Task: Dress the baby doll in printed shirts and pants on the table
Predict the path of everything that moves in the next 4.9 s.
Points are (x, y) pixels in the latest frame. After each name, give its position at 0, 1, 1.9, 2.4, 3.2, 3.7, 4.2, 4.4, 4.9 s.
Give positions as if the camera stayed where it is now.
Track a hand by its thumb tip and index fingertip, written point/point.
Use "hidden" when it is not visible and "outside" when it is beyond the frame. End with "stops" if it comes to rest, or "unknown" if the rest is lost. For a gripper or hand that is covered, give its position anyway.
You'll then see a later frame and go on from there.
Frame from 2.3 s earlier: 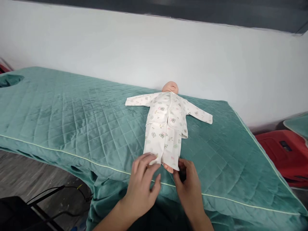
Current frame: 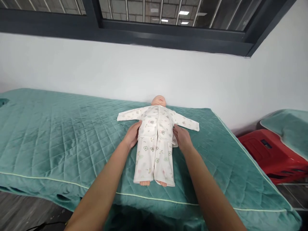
left hand: (143, 121)/(146, 122) (148, 115)/(149, 118) (161, 106)/(161, 104) (158, 110)/(157, 106) (141, 139)/(140, 133) (139, 141)/(139, 142) (142, 172)/(146, 166) (141, 171)/(144, 170) (144, 177)/(145, 170)
right hand: (173, 122)/(173, 125) (175, 116)/(173, 115) (191, 116)/(201, 111) (169, 119)/(171, 111) (174, 151)/(175, 141) (158, 173)/(154, 167) (158, 170)/(154, 171) (158, 173)/(154, 173) (169, 175)/(173, 164)

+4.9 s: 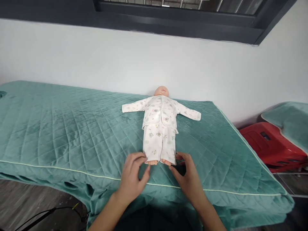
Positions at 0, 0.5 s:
left hand: (147, 166)/(149, 159) (160, 160)/(163, 156)

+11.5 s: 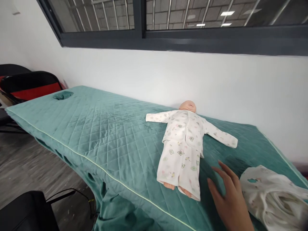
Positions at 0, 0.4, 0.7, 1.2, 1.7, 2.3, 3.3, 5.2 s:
right hand: (209, 177)/(210, 166) (193, 120)/(194, 114) (192, 119)/(192, 114) (191, 119)/(190, 114) (190, 118)/(189, 114) (190, 118)/(189, 114) (190, 126)/(188, 119) unknown

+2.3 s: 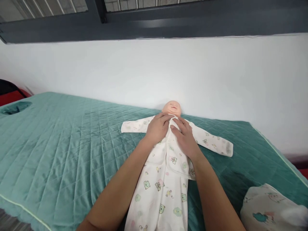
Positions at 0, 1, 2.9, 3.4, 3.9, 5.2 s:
left hand: (166, 119)/(175, 117) (169, 126)/(171, 126) (165, 131)/(172, 134) (166, 139)/(172, 137) (167, 142)/(171, 140) (167, 141)/(170, 140)
right hand: (172, 125)/(171, 119) (171, 137)/(170, 127) unknown

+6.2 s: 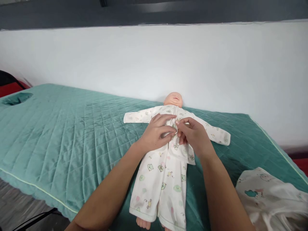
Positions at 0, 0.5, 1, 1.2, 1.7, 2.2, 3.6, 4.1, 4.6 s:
white printed baby shirt: (172, 130) (171, 131) (171, 129) (171, 129) (172, 130) (172, 130) (172, 127) (166, 126) (166, 127)
left hand: (172, 132)/(175, 134) (170, 128)/(167, 126) (149, 111)/(148, 114) (157, 116)/(154, 115) (141, 112)/(141, 110) (149, 112)/(154, 108) (148, 117)/(148, 109) (145, 114)/(148, 109) (143, 112)/(145, 108)
right hand: (176, 121)/(180, 126) (176, 125)/(179, 127) (189, 121)/(193, 123) (185, 121)/(187, 122) (200, 124)/(205, 118) (194, 124)/(188, 115) (196, 123)/(194, 112) (150, 115)/(149, 112) (149, 115)/(151, 114)

